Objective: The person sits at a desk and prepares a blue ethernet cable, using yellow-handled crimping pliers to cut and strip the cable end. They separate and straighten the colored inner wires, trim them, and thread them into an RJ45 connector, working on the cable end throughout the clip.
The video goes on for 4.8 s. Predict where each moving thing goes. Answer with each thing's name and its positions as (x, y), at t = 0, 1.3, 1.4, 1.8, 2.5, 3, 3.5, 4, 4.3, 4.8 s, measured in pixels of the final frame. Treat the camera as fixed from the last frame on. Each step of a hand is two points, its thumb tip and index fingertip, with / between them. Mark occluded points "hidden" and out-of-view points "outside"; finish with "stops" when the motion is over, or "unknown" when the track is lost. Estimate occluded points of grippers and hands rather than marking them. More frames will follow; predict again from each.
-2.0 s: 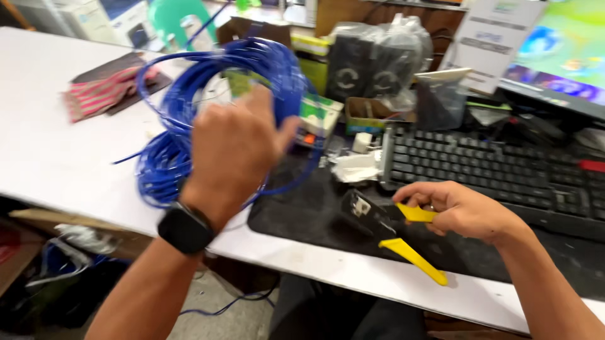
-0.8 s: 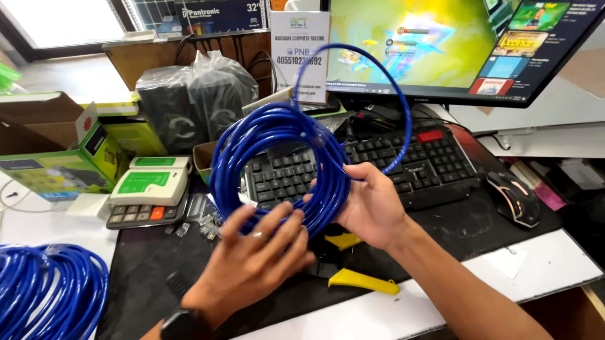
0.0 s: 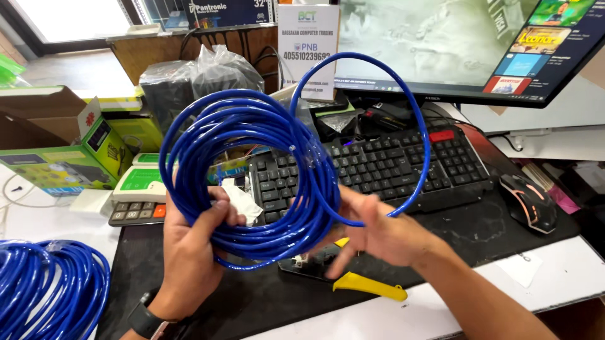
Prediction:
small coil of blue ethernet cable: (251, 178) (226, 180) (222, 179) (199, 163) (228, 225) (192, 217) (144, 309) (153, 310) (144, 317) (138, 325)
left hand: (223, 203)/(216, 189) (186, 181)/(184, 173) (184, 180)/(180, 173) (147, 170)/(157, 162) (204, 190)/(224, 197) (22, 200)/(72, 176) (138, 270)/(123, 223) (119, 289)/(133, 213) (45, 269)/(92, 203) (206, 239)/(206, 210)
right hand: (378, 194)/(308, 187) (322, 74)/(328, 63) (341, 61)/(337, 62) (324, 150)/(310, 140) (212, 213)/(207, 215) (232, 201)/(239, 186) (166, 302)/(201, 241) (256, 234)/(256, 216) (250, 258)/(246, 229) (274, 205)/(275, 197)

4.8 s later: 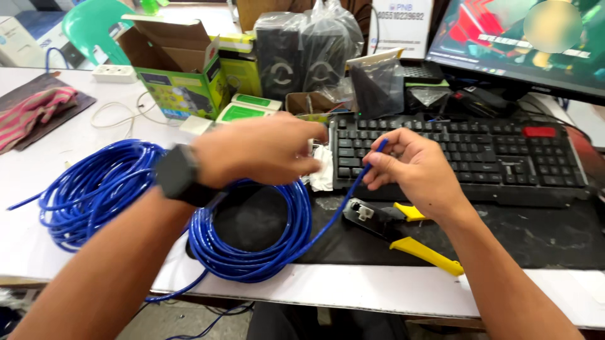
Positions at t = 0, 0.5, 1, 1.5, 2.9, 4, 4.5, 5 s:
small coil of blue ethernet cable: (250, 225) (262, 217) (239, 221) (239, 219) (213, 225) (213, 217) (215, 216) (233, 212)
yellow-handled crimping pliers: (395, 229) (395, 229) (395, 229) (395, 229) (408, 200) (366, 163) (361, 171) (386, 171)
left hand: (319, 168)/(317, 147) (380, 178)/(366, 192) (364, 225)/(347, 230) (390, 207)/(374, 212) (328, 169)/(342, 170) (351, 174)/(351, 170) (357, 179)/(368, 168) (370, 177)/(377, 173)
right hand: (374, 156)/(373, 150) (402, 186)/(405, 179) (380, 217)/(373, 218) (389, 189)/(390, 198) (423, 230)/(413, 186) (372, 217)/(376, 154) (376, 215)/(378, 149) (398, 212)/(403, 146)

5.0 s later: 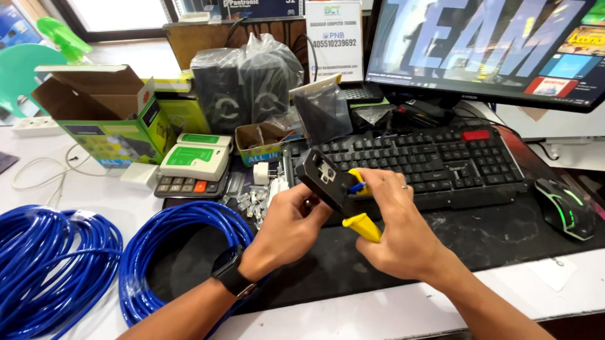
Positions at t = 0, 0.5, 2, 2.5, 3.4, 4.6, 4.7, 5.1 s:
yellow-handled crimping pliers: (345, 196) (340, 198) (340, 203) (337, 203) (347, 230) (385, 248) (363, 264) (346, 270)
left hand: (332, 203)/(337, 198) (331, 206)/(333, 200) (329, 209)/(337, 198) (328, 209)/(335, 205) (326, 240)/(333, 226) (311, 187)/(318, 190) (317, 192)/(320, 193) (319, 204)/(326, 203)
right hand: (364, 235)/(357, 170) (357, 238)/(351, 171) (352, 234)/(350, 185) (355, 231)/(351, 184) (370, 231)/(355, 196) (420, 280)/(389, 219) (398, 292)/(370, 237) (354, 201)/(355, 196)

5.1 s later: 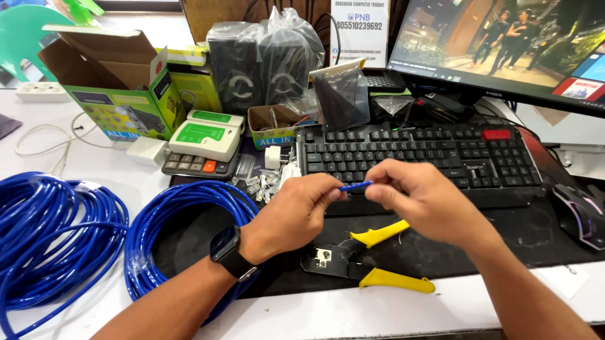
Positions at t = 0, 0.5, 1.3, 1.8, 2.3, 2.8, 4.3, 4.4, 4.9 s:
left hand: (337, 193)/(343, 193) (330, 218)/(351, 214) (348, 211)/(353, 221) (348, 198)/(343, 203) (341, 193)/(350, 201) (334, 182)/(330, 205) (364, 237)/(402, 224) (364, 234)/(403, 223) (353, 196)/(353, 225)
right hand: (372, 193)/(372, 188) (355, 182)/(352, 205) (360, 188)/(361, 217) (358, 188)/(363, 188) (361, 181)/(352, 190) (367, 190)/(344, 174) (345, 197)/(335, 195) (347, 207)/(336, 202) (368, 177)/(360, 191)

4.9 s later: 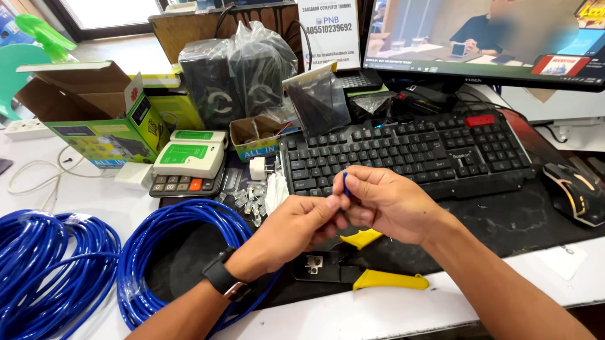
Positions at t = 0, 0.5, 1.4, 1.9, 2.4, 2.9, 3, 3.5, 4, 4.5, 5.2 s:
small coil of blue ethernet cable: (189, 269) (185, 266) (174, 256) (168, 265) stops
left hand: (337, 198)/(342, 226) (348, 260)/(339, 259) (340, 226)/(321, 236) (328, 221)/(333, 201) (328, 221)/(331, 198) (332, 225)/(320, 210) (329, 222)/(319, 209) (331, 232)/(330, 226) (325, 223)/(340, 191) (327, 220)/(315, 210) (326, 218)/(323, 202)
right hand: (351, 178)/(344, 193) (338, 253)/(350, 263) (396, 152)/(392, 169) (367, 180)/(359, 185) (354, 213)/(351, 210) (350, 227)/(342, 217) (350, 227)/(341, 217) (346, 228)/(342, 219) (346, 225)/(337, 212) (344, 212)/(340, 199) (347, 219)/(350, 218)

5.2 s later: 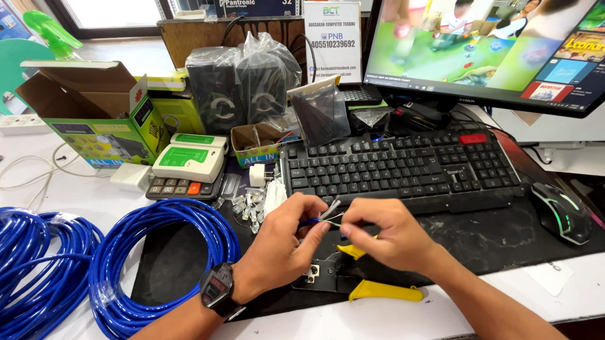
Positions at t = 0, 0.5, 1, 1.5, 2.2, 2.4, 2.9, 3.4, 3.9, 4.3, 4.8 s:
left hand: (326, 227)/(323, 211) (317, 217)/(302, 221) (320, 225)/(314, 218) (315, 216)/(316, 213) (315, 222)/(311, 214) (320, 228)/(317, 213) (326, 241)/(316, 229) (328, 229)/(318, 222) (317, 225)/(308, 230) (303, 206)/(317, 194) (314, 208)/(302, 207)
right hand: (346, 228)/(349, 227) (336, 241)/(343, 240) (354, 219)/(358, 221) (346, 230)/(347, 214) (329, 239)/(331, 237) (340, 224)/(331, 227) (334, 224)/(333, 233) (349, 206)/(345, 214) (342, 215)/(340, 226) (366, 290)/(352, 231) (382, 303)/(351, 239)

